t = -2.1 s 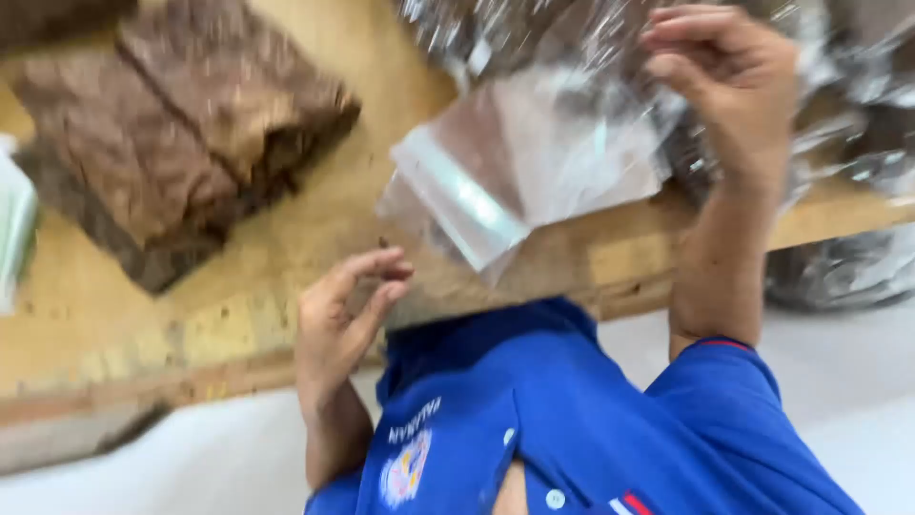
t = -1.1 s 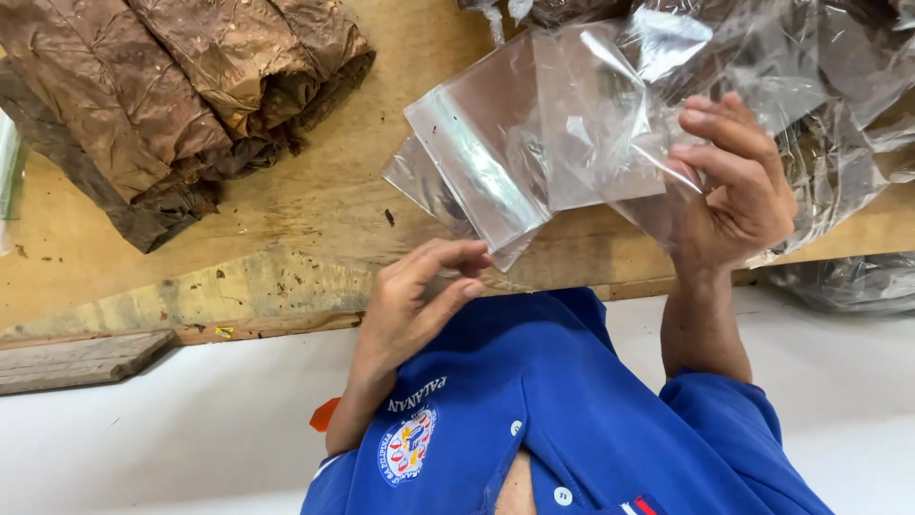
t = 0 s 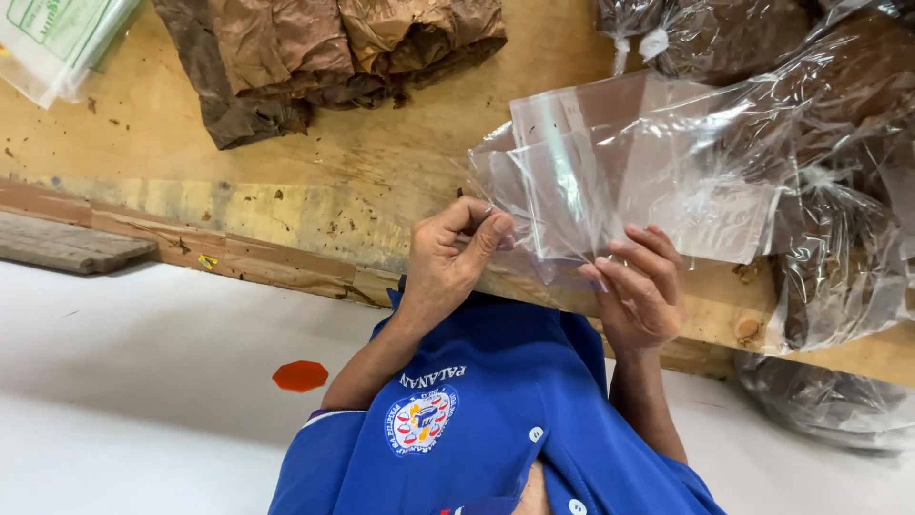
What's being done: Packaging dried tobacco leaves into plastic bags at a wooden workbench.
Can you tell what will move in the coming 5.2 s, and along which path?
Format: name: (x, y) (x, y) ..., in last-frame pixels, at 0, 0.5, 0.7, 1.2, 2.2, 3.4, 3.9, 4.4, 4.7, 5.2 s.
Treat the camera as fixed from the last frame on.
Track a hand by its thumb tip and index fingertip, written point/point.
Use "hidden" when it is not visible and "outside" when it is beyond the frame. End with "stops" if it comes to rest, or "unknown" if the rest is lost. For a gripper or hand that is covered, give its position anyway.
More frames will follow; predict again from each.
clear plastic bag: (608, 186) (541, 230) (541, 234) (561, 227) (511, 191) (512, 205) (574, 256) (604, 242) (647, 167) (601, 164)
folded brown tobacco leaf bundle: (280, 43) (280, 43) (280, 43) (280, 43) (280, 43) (280, 43) (280, 43) (280, 43) (280, 43) (272, 12)
left hand: (513, 218)/(513, 233) (463, 214)/(462, 217) (469, 217)/(468, 207) (459, 212)/(462, 198) (592, 284)/(587, 248) (535, 265)/(522, 245) (538, 245)/(542, 239) (610, 306)/(617, 283) (605, 260)/(614, 241) outside/(204, 22)
right hand: (581, 263)/(598, 260) (566, 298)/(603, 247) (690, 205)/(749, 183) (737, 211)/(752, 208) (606, 272)/(625, 267) (562, 263)/(598, 262) (698, 260)/(653, 270) (632, 222)/(669, 250) (702, 213)/(715, 233) (667, 227)/(654, 233)

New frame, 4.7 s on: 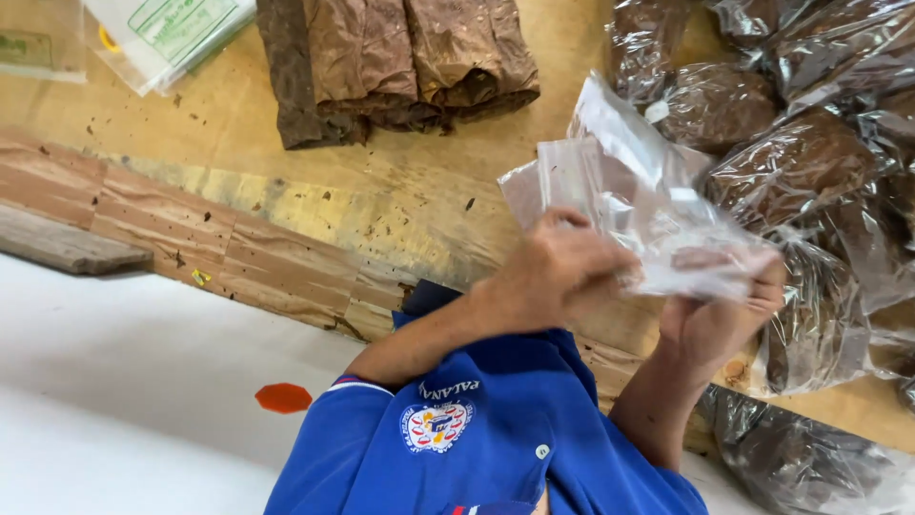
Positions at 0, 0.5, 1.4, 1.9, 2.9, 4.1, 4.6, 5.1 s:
clear plastic bag: (661, 207) (618, 206) (676, 203) (711, 161) (638, 131) (632, 204) (622, 228) (595, 302)
folded brown tobacco leaf bundle: (360, 54) (359, 51) (424, 122) (618, 256) (573, 208) (585, 261) (584, 291) (587, 334)
left hand: (625, 280)/(634, 264) (333, 13)/(295, 53) (410, 182)/(384, 100) (573, 301)/(588, 238) (551, 235)/(552, 183) (554, 216)/(557, 186) (560, 247)/(568, 242) (517, 376)/(514, 377)
right hand: (703, 254)/(717, 269) (674, 263)/(662, 268) (669, 248)/(755, 249) (738, 212)/(754, 216) (590, 249)/(623, 222) (613, 273)/(650, 266) (614, 303)/(647, 303) (627, 383)/(638, 378)

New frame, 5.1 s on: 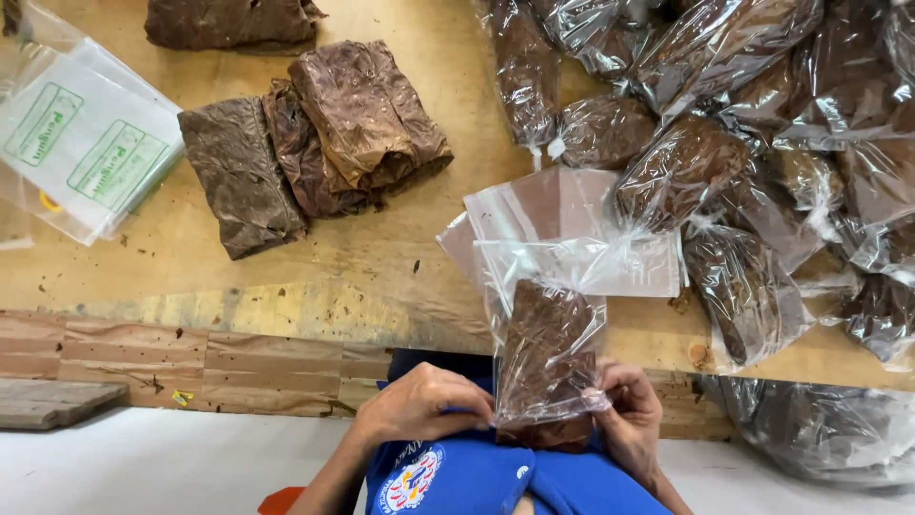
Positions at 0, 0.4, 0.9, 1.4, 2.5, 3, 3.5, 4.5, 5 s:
clear plastic bag: (543, 332) (564, 312) (653, 167) (608, 146) (563, 142) (570, 134) (550, 182) (590, 231) (521, 281)
folded brown tobacco leaf bundle: (548, 362) (568, 331) (676, 174) (604, 170) (476, 209) (511, 185) (516, 207) (510, 259) (506, 296)
left hand: (489, 423)/(487, 423) (505, 355)/(504, 347) (583, 188)/(588, 178) (512, 122)/(514, 135) (487, 82)/(494, 84) (504, 255)/(457, 139) (444, 194)/(459, 183) (634, 261)/(632, 180) (612, 207)/(588, 187)
right hand: (594, 399)/(603, 391) (614, 342)/(636, 330) (712, 142)/(730, 158) (688, 89)/(705, 115) (654, 146)/(686, 98) (561, 137)/(568, 125) (609, 173)/(570, 152) (601, 251)/(545, 199) (492, 289)/(496, 281)

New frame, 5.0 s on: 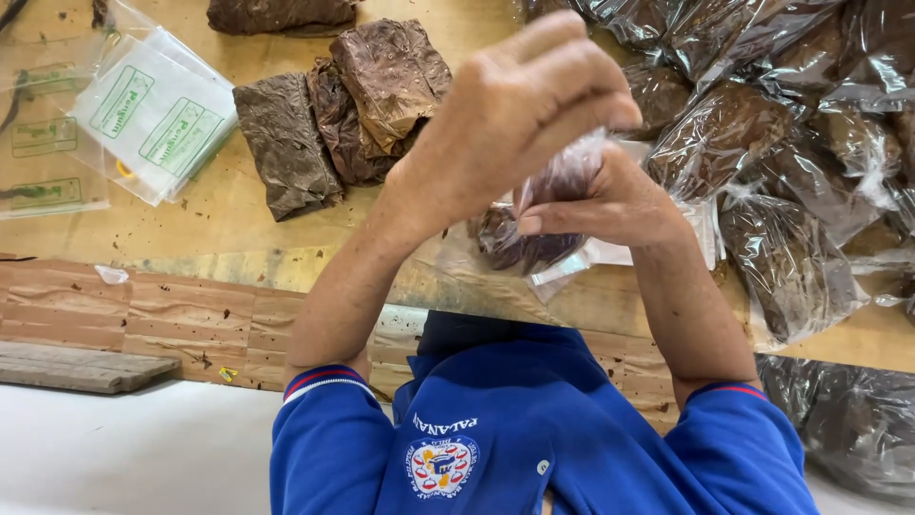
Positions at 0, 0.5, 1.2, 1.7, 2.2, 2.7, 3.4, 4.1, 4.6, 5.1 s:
clear plastic bag: (546, 207) (561, 228) (595, 225) (584, 199) (594, 222) (641, 92) (594, 198) (606, 143) (601, 150) (587, 149)
folded brown tobacco leaf bundle: (532, 222) (541, 245) (593, 251) (592, 196) (597, 233) (645, 101) (593, 210) (597, 155) (591, 156) (586, 156)
left hand: (633, 111)/(611, 100) (646, 204)/(595, 141) (612, 210)/(707, 181) (565, 149)/(517, 161) (554, 161)/(524, 176) (581, 101)/(584, 123) (613, 164)/(625, 147) (602, 115)/(625, 86) (597, 143)/(604, 131) (588, 143)/(596, 137)
right hand: (519, 224)/(523, 220) (523, 238)/(513, 218) (558, 224)/(539, 199) (556, 260)/(529, 191) (599, 170)/(601, 189) (690, 46)/(681, 45) (635, 212)/(612, 207) (621, 123)/(611, 109) (606, 139)/(607, 125) (599, 154)/(592, 152)

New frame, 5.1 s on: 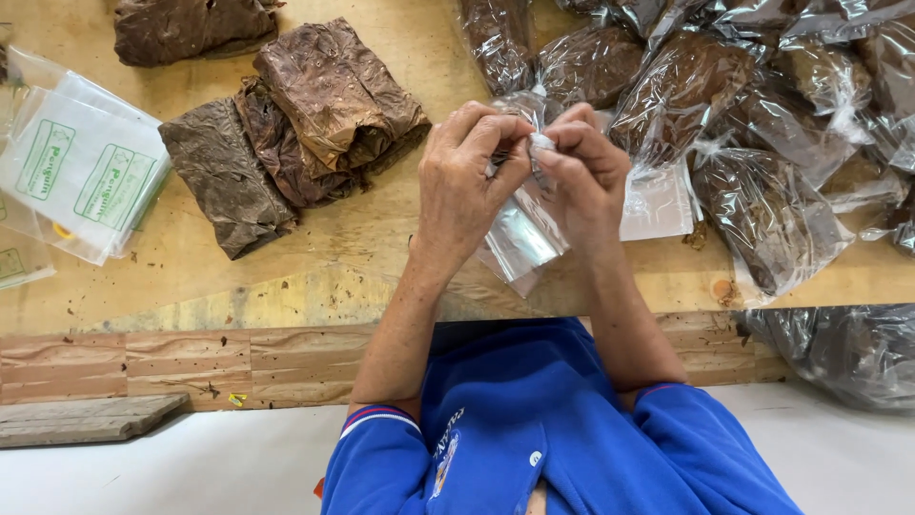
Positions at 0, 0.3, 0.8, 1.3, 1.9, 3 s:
clear plastic bag: (526, 143) (519, 147) (503, 154) (480, 194) (501, 168) hidden
folded brown tobacco leaf bundle: (526, 150) (519, 154) (511, 157) (488, 200) (506, 173) hidden
left hand: (524, 138)/(530, 131) (544, 163)/(539, 122) (463, 141)/(455, 143) (390, 155)/(366, 144) (403, 233)/(389, 190) (437, 276)/(435, 251)
right hand: (541, 145)/(534, 143) (549, 131)/(545, 136) (504, 188)/(507, 135) (508, 209)/(520, 208) (525, 184)/(521, 182) (582, 255)/(596, 177)

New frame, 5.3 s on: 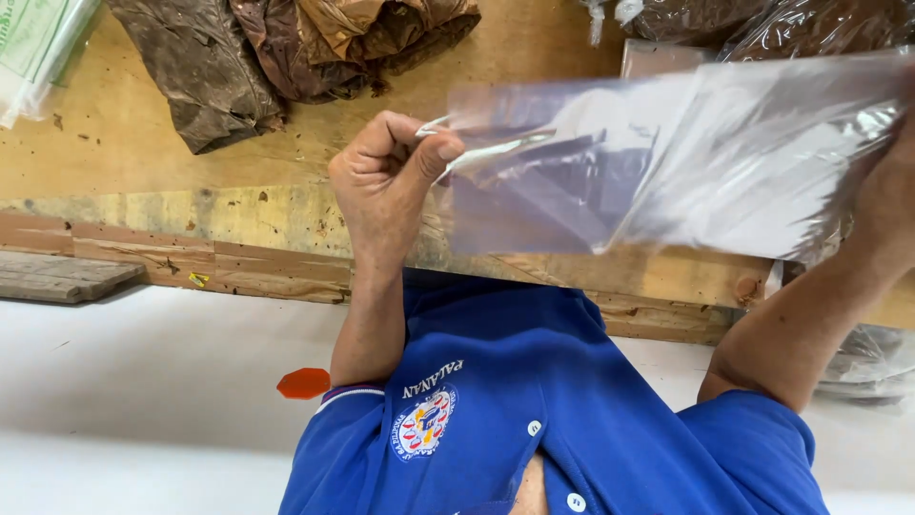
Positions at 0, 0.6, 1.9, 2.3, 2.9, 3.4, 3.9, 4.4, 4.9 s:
clear plastic bag: (550, 164) (457, 154) (390, 155) (460, 176) (546, 117) (528, 105) (574, 138) (573, 140) (588, 148)
stack of clear plastic bags: (743, 157) (718, 133) hidden (798, 166) stops
left hand: (453, 140)/(441, 150) (383, 116)/(369, 139) (160, 183)/(158, 181) (520, 238)/(500, 223) (559, 255)/(542, 145) (491, 138)/(477, 119) (585, 183)/(569, 159) (557, 139)/(545, 135) (584, 124)/(582, 100)
right hand: outside/(884, 134) (892, 92)/(862, 113) unknown

